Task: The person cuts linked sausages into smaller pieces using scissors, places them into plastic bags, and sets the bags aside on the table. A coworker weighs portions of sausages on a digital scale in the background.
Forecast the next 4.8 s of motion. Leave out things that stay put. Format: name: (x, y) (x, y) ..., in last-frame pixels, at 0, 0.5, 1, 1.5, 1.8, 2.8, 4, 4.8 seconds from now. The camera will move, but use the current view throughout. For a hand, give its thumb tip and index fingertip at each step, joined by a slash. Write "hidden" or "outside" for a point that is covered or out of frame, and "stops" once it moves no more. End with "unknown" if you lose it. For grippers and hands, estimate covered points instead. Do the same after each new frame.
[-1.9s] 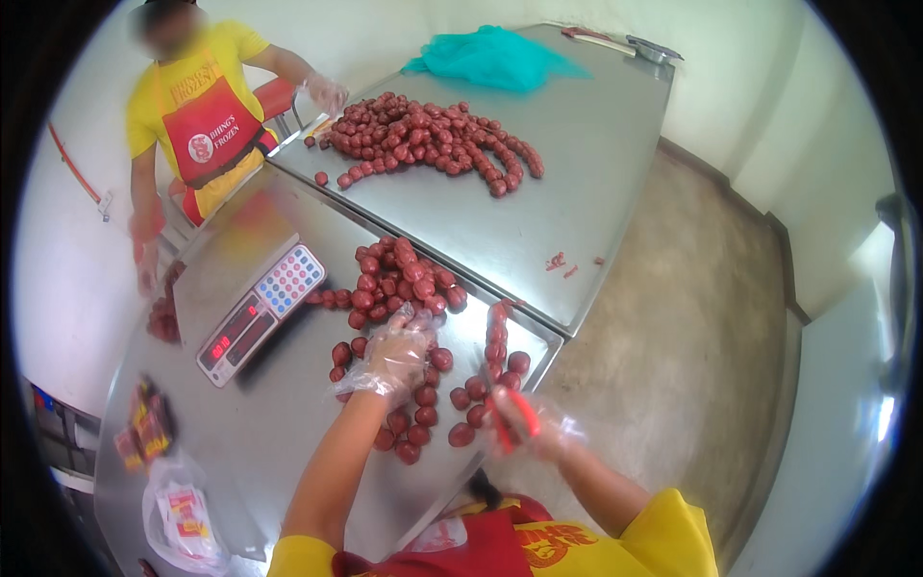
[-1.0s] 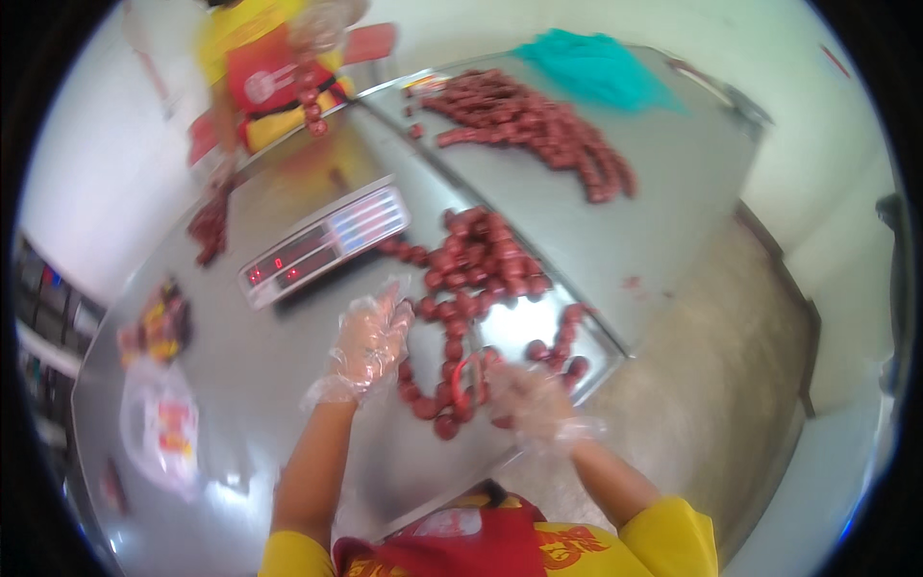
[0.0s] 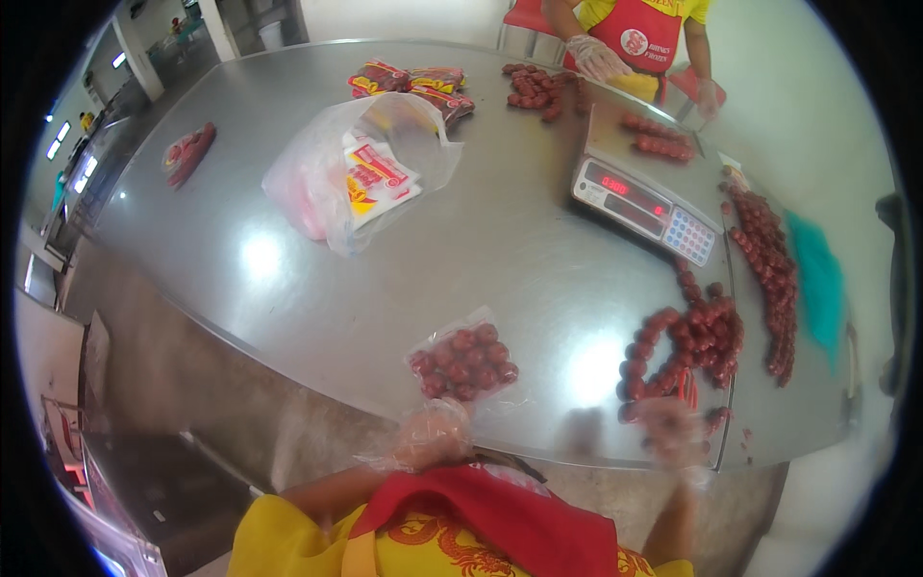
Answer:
clear bag filled with sausages: (463, 362) (463, 362) (466, 356) (462, 353) (462, 355) (482, 361) (475, 365) (476, 382)
left hand: (473, 433)/(461, 419) (488, 449)/(484, 441) (427, 340)/(427, 332) (427, 346)/(430, 349) (419, 338)/(424, 349) (479, 333)/(489, 316) (462, 300)/(475, 284) (443, 443)/(439, 427)
right hand: (644, 421)/(645, 407) (464, 405)/(460, 379) (461, 395)/(457, 390) (466, 385)/(462, 389) (470, 387)/(466, 394) (469, 405)/(466, 391) (523, 370)/(524, 371) (460, 405)/(457, 387)

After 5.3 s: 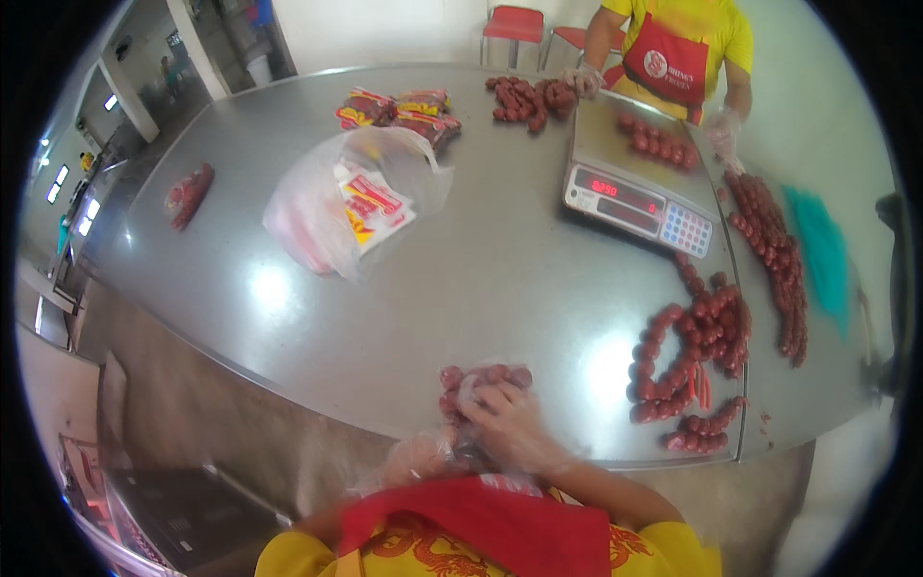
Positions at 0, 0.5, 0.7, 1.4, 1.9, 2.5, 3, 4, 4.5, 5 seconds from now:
clear bag filled with sausages: (483, 401) (460, 420) (409, 417) hidden hidden hidden (258, 315) stops
string of round sausages: hidden hidden hidden hidden hidden (765, 323) (762, 296) (773, 300) (688, 91) (670, 140)
left hand: (474, 455)/(474, 438) (445, 425)/(452, 404) (371, 402)/(377, 393) (364, 363)/(371, 337) (520, 384)/(518, 343) (515, 376)/(514, 338) (530, 382)/(521, 345) (503, 329)/(481, 291) (493, 319)/(467, 283) (485, 320)/(453, 284)
right hand: (473, 434)/(463, 401) (485, 449)/(480, 406) (456, 421)/(448, 408) (444, 380)/(433, 370) (740, 339)/(733, 336) (750, 357)/(747, 360) (737, 329)/(741, 331) (801, 326)/(799, 317) (695, 97)/(685, 91) (684, 80)/(684, 74)

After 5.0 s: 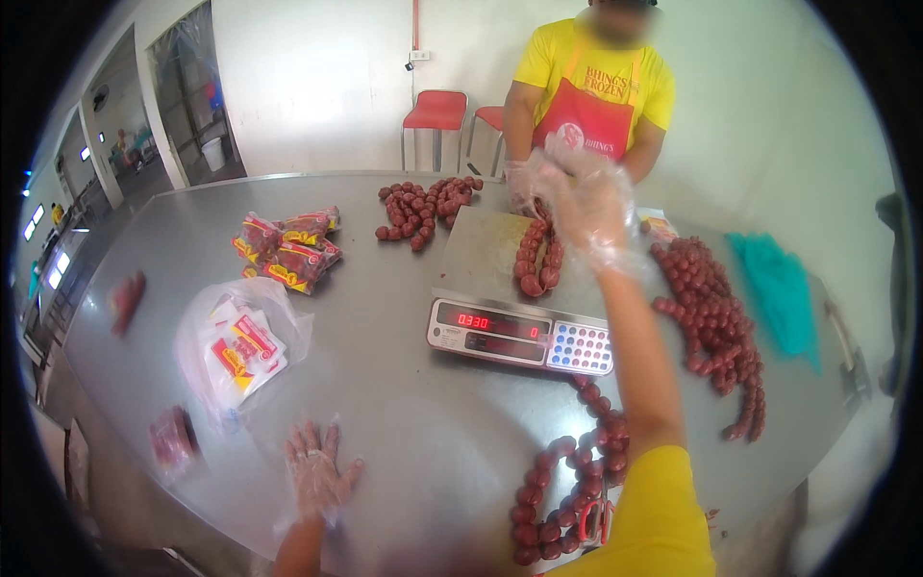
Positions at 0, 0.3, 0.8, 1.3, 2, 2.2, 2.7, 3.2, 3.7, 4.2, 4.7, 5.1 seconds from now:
string of round sausages: (538, 257) (533, 268) (459, 358) (365, 500) (337, 507) (344, 510) (335, 503) (334, 505) (335, 502) (344, 525) stops
clear printed plastic bag: hidden hidden hidden hidden hidden hidden (282, 326) (275, 333) (258, 342) (321, 457) (395, 437) (369, 486)
left hand: (359, 463)/(329, 427) (359, 461)/(330, 424) (354, 453)/(334, 423) (353, 505)/(338, 476) (339, 517)/(335, 487) (338, 456)/(343, 438) (303, 345)/(301, 340) (286, 348)/(281, 342) (253, 334)/(256, 334) (278, 416)/(305, 410) (347, 455)/(353, 464) (364, 479)/(357, 479)
right hand: (552, 172)/(557, 160) (528, 216)/(540, 216) (400, 412)/(410, 390) (418, 470)/(460, 451) (358, 530)/(371, 491) (368, 523)/(378, 489) (365, 524)/(376, 487) (357, 519)/(372, 487) (361, 521)/(376, 485) (320, 487)/(336, 463) (416, 458)/(445, 441) (377, 488)/(382, 480)

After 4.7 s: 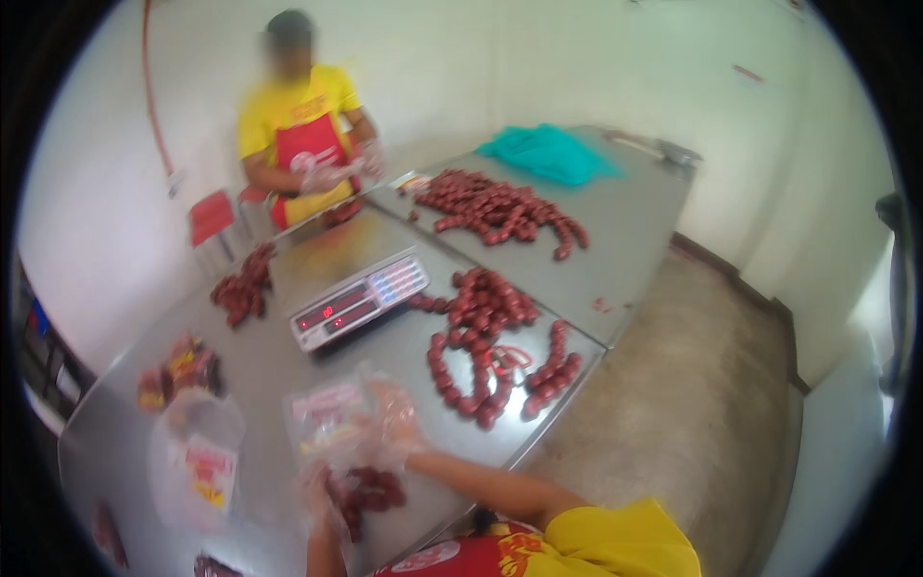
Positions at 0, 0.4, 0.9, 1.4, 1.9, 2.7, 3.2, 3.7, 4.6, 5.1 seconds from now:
string of round sausages: (365, 495) (365, 495) (365, 495) (365, 495) (365, 495) (359, 535) (327, 494) (315, 482) (325, 488) (308, 484)
clear printed plastic bag: (332, 418) (350, 468) (320, 463) (323, 474) (303, 463) (332, 507) (311, 482) (310, 474) (320, 487) (307, 484)
left hand: (319, 463)/(329, 469) (340, 465)/(339, 474) (291, 487)/(286, 477) (303, 490)/(321, 490) (302, 471)/(294, 478) (380, 558)/(309, 516) (340, 505)/(294, 494) (334, 506)/(289, 474) (364, 530)/(357, 528) (359, 522)/(354, 519)
right hand: (351, 413)/(361, 394) (351, 459)/(352, 457) (351, 450)/(350, 441) (362, 461)/(356, 458) (351, 498)/(351, 486) (395, 536)/(384, 506) (330, 491)/(349, 485) (349, 497)/(346, 476) (368, 490)/(353, 479) (330, 498)/(324, 491)

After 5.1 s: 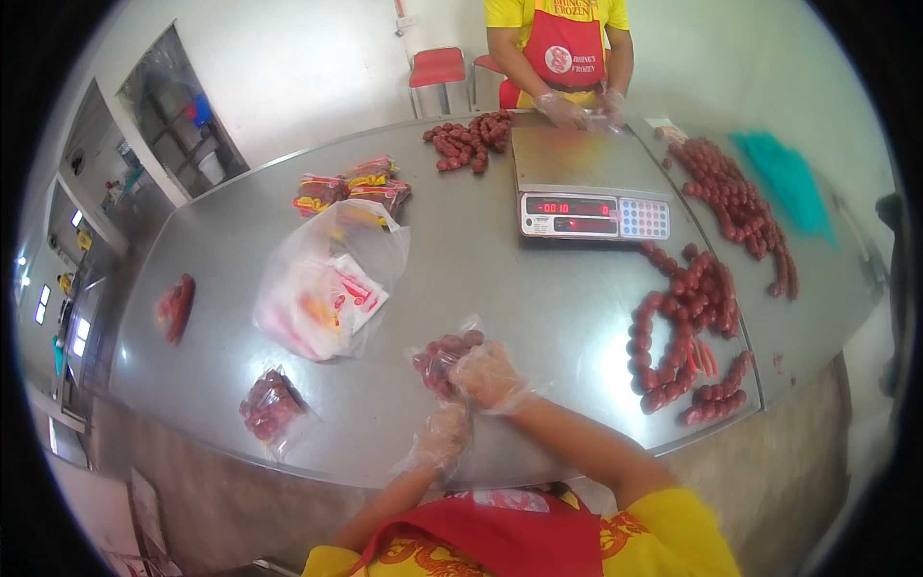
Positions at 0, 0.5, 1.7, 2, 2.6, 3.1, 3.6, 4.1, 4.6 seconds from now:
string of round sausages: (447, 362) (393, 427) hidden hidden hidden (263, 403) stops
clear printed plastic bag: (447, 362) (415, 423) hidden hidden hidden (263, 404) stops
string of round sausages: hidden hidden (770, 245) (772, 274) (747, 332) (727, 179) (614, 154) (601, 146) (557, 338)
left hand: (464, 421)/(461, 415) (387, 453)/(384, 438) (511, 373)/(492, 356) (515, 361)/(495, 338) (508, 369)/(489, 346) (528, 367)/(504, 351) (532, 361)/(496, 346) (532, 358)/(495, 342) (485, 346)/(474, 342)
right hand: (459, 387)/(456, 377) (457, 421)/(454, 405) (737, 262)/(734, 251) (753, 308)/(754, 306) (759, 322)/(755, 316) (715, 140)/(707, 134) (626, 150)/(623, 142) (587, 159)/(594, 155) (542, 376)/(541, 376)

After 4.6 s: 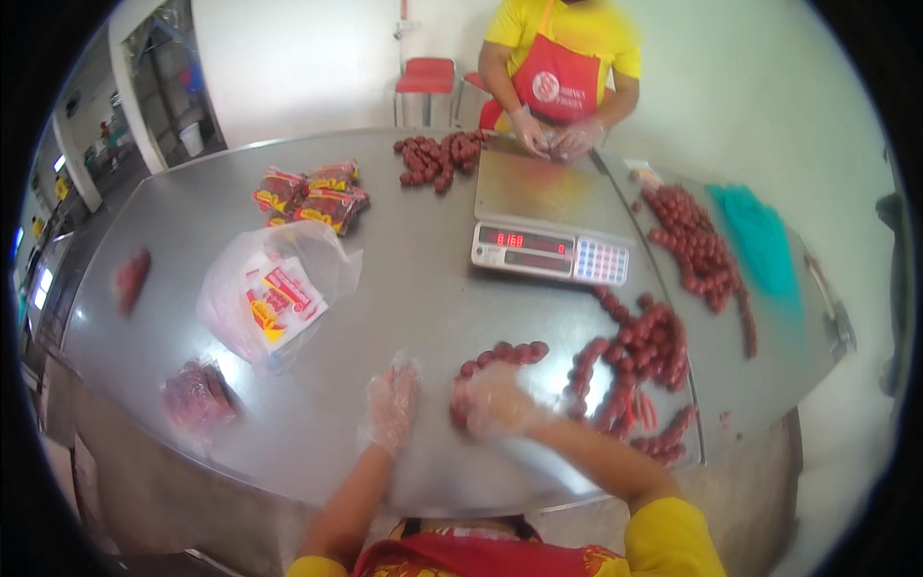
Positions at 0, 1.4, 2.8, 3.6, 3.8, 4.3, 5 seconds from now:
string of round sausages: (490, 375) (421, 436) (437, 433) stops
clear printed plastic bag: (283, 300) (276, 281) (476, 331) (529, 376) (494, 377) (503, 379) (466, 407)
left hand: (417, 372)/(409, 365) (297, 301)/(307, 287) (380, 344)/(385, 310) (286, 286)/(270, 275) (329, 309)/(304, 275) (289, 307)/(280, 290) (461, 383)/(459, 382)
right hand: (471, 410)/(471, 410) (449, 459)/(465, 413) (492, 346)/(493, 344) (538, 385)/(538, 381) (522, 386)/(522, 382) (524, 384)/(523, 385) (506, 396)/(526, 378)

